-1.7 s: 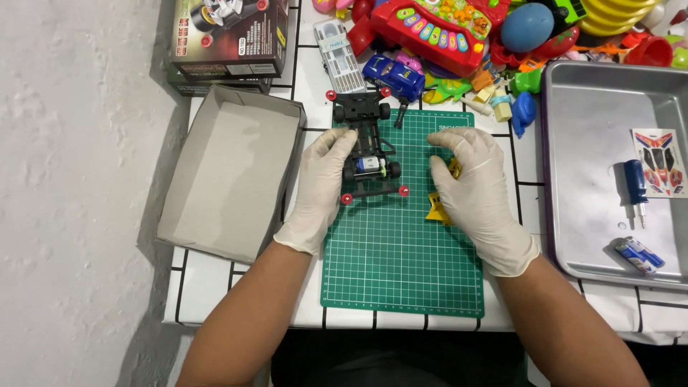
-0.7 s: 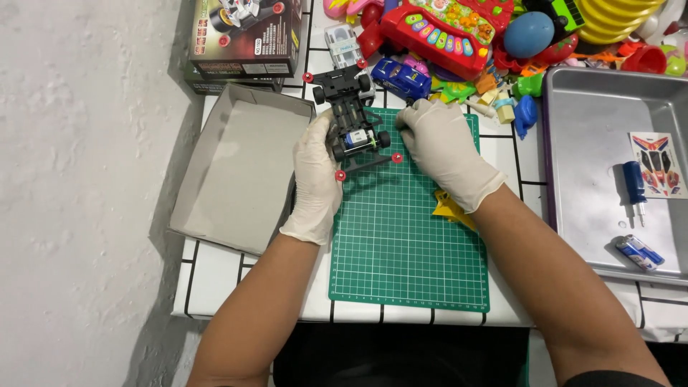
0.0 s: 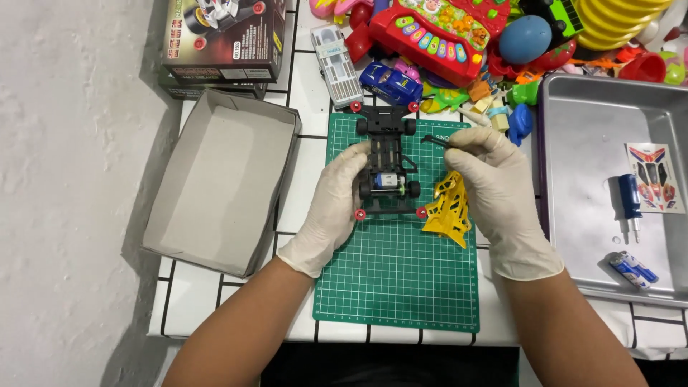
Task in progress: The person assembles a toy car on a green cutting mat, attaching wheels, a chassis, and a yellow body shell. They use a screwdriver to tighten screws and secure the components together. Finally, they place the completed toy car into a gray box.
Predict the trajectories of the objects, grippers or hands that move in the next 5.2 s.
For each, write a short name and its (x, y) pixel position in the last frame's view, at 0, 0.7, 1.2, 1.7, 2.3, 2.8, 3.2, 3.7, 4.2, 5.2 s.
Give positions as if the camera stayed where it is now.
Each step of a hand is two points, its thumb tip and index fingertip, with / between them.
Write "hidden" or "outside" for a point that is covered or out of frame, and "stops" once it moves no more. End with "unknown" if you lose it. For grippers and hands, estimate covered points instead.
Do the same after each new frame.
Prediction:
black toy car chassis with red rollers: (387, 160) (394, 168) (402, 173) (401, 174) (398, 172) (401, 175) (402, 177) (405, 178) stops
black plastic battery clip bar: (435, 141) (417, 164) (400, 164) (399, 165) (398, 167) (402, 169) stops
left hand: (364, 158)/(379, 146) (373, 163)/(389, 154) (382, 168)/(398, 159) (384, 162)/(399, 161) (386, 158)/(391, 160) (394, 160)/(395, 165) (396, 162)/(396, 164) (397, 175)/(398, 160) (401, 181)/(405, 164) (397, 182)/(400, 166)
right hand: (445, 151)/(453, 137) (420, 171)/(418, 152) (413, 172)/(414, 151) (415, 172)/(412, 152) (410, 173)/(421, 151) (409, 176)/(409, 168) (410, 174)/(408, 171) (417, 177)/(416, 151) (417, 173)/(411, 160) (415, 171)/(412, 160)

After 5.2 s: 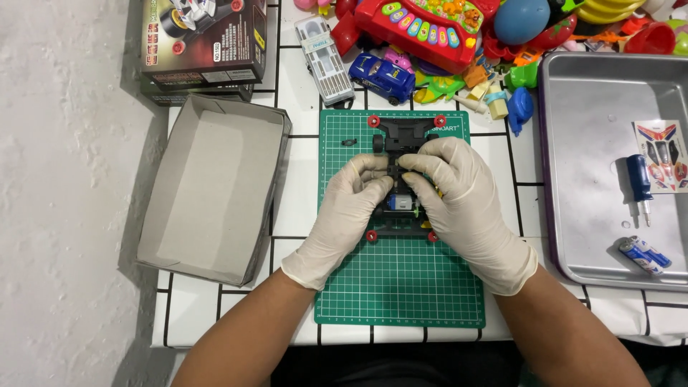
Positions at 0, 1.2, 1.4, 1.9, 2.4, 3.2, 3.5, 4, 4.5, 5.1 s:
black toy car chassis with red rollers: (403, 178) (401, 177) (401, 178) (401, 177) (401, 178) (403, 181) (403, 182) (402, 180) (391, 168) (384, 165)
black plastic battery clip bar: (397, 172) (395, 171) (394, 171) (396, 171) (396, 171) (396, 173) (397, 174) (396, 172) (391, 163) (385, 161)
left hand: (391, 180)/(393, 163) (390, 178)/(390, 161) (393, 180)/(393, 162) (391, 180)/(393, 163) (390, 179)/(393, 162) (394, 180)/(395, 162) (394, 182)/(392, 163) (393, 181)/(392, 159) (381, 169)/(377, 147) (375, 167)/(368, 148)
right hand: (409, 168)/(404, 157) (407, 169)/(403, 157) (407, 169)/(402, 159) (409, 170)/(403, 158) (406, 176)/(406, 156) (411, 175)/(406, 167) (412, 176)/(406, 167) (409, 173)/(406, 167) (436, 154)/(436, 132) (440, 152)/(433, 140)

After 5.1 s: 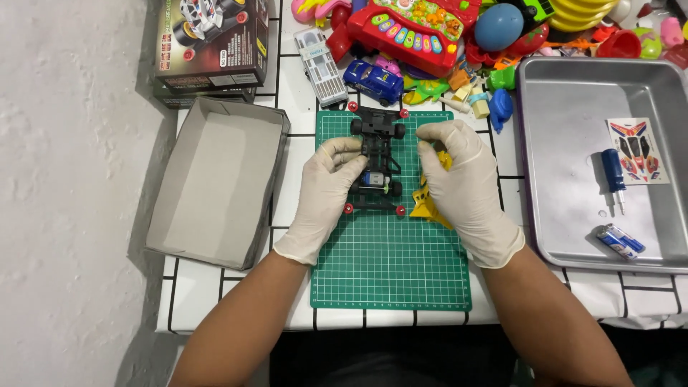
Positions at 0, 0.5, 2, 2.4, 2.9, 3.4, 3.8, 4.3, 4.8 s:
black toy car chassis with red rollers: (376, 159) (375, 167) (384, 179) (389, 184) stops
yellow car body shell: (432, 192) (432, 192) (446, 175) (457, 176) (458, 175) (455, 181) (423, 197) (414, 189) (392, 166)
black plastic battery clip bar: (376, 154) (377, 163) (383, 175) (388, 179) stops
left hand: (366, 158)/(360, 142) (367, 167)/(363, 154) (366, 187)/(369, 167) (373, 191)/(376, 172) (368, 171)/(370, 157) (372, 164)/(375, 156) (410, 197)/(405, 157) (389, 184)/(392, 166) (372, 163)/(365, 140)
right hand: (424, 142)/(418, 131) (436, 135)/(429, 129) (459, 210)/(463, 204) (476, 202)/(481, 188) (475, 195)/(474, 180) (473, 195)/(468, 181) (445, 217)/(436, 208) (410, 229)/(421, 180) (394, 197)/(403, 150)

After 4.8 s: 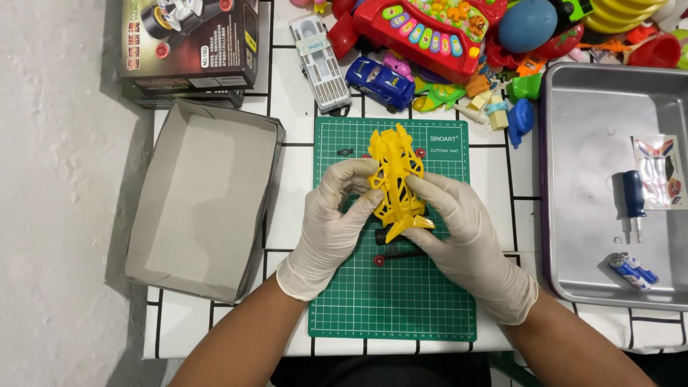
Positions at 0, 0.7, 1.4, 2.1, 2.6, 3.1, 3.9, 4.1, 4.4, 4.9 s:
yellow car body shell: (397, 181) (415, 175) (443, 159) (435, 165) (417, 198) (408, 209) (404, 205) stops
left hand: (379, 194)/(373, 168) (393, 195)/(388, 154) (383, 194)/(376, 148) (375, 188)/(378, 160) (375, 193)/(382, 158) (370, 188)/(380, 155) (366, 181)/(382, 144) stops
right hand: (400, 224)/(414, 179) (412, 218)/(455, 155) (433, 210)/(479, 137) (444, 209)/(466, 143) (432, 236)/(431, 198) (419, 256)/(420, 204) (415, 248)/(417, 203) (411, 248)/(413, 202) (416, 249)/(413, 203) (421, 242)/(411, 201)

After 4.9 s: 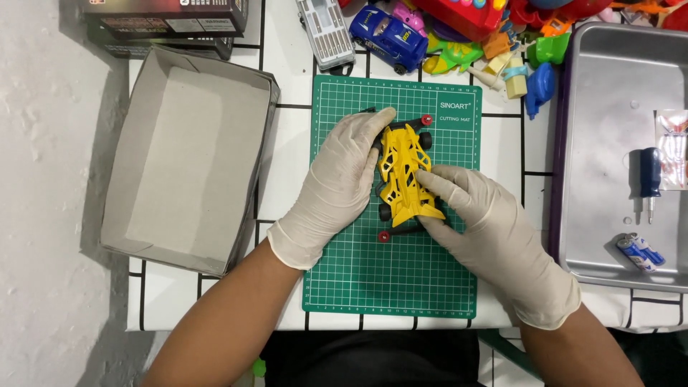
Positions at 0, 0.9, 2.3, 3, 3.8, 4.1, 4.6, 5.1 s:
black toy car chassis with red rollers: (404, 178) (413, 170) (385, 174) (388, 172) (362, 145) (321, 125) (325, 121) (349, 127)
yellow car body shell: (406, 175) (411, 172) (389, 164) (392, 163) (362, 137) (323, 115) (325, 114) (348, 116)
small black plastic body latch: (369, 110) hidden hidden hidden hidden hidden hidden (399, 181)
left hand: (371, 147)/(392, 112) (406, 162)/(404, 106) (397, 150)/(395, 136) (408, 166)/(402, 143) (398, 154)/(383, 129) (344, 119)/(330, 89) (339, 114)/(326, 88) (362, 117)/(355, 96)
right hand: (426, 218)/(419, 173) (415, 219)/(423, 171) (403, 207)/(412, 165) (402, 210)/(413, 166) (426, 196)/(443, 137) (416, 164)/(410, 132) (383, 124)/(374, 106) (400, 166)/(398, 160)

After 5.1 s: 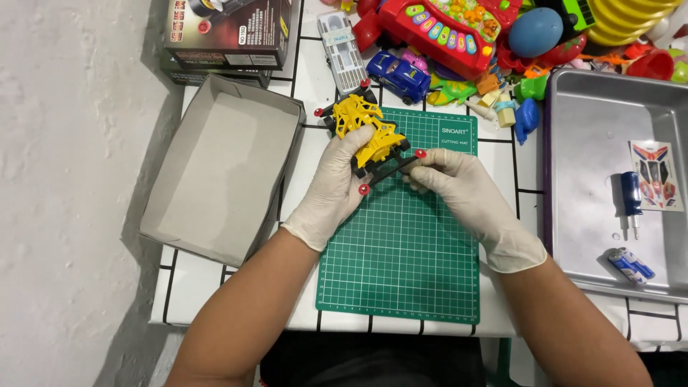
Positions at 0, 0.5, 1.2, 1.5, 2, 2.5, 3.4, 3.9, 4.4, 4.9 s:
black toy car chassis with red rollers: (367, 135) (363, 133) (356, 133) (359, 136) (362, 141) (364, 145) (365, 150) (365, 150) (369, 150) (371, 151)
yellow car body shell: (365, 129) (362, 128) (356, 128) (359, 131) (363, 134) (366, 138) (369, 143) (368, 143) (372, 143) (375, 144)
small black plastic body latch: (407, 177) (389, 176) (384, 177) (389, 178) (383, 178) (381, 179) (391, 170) (390, 172) (387, 176) (386, 177)
left hand: (377, 129)/(371, 115) (372, 123)/(367, 117) (373, 119)/(363, 112) (374, 124)/(364, 117) (382, 124)/(371, 119) (383, 126)/(373, 124) (383, 131)/(377, 132) stops
right hand: (408, 174)/(406, 170) (397, 185)/(392, 175) (401, 178)/(394, 177) (399, 174)/(394, 174) (388, 187)/(382, 187) (393, 182)/(381, 176) (403, 170)/(399, 161) (406, 177)/(397, 157) (398, 188)/(393, 170) (402, 179)/(386, 177)

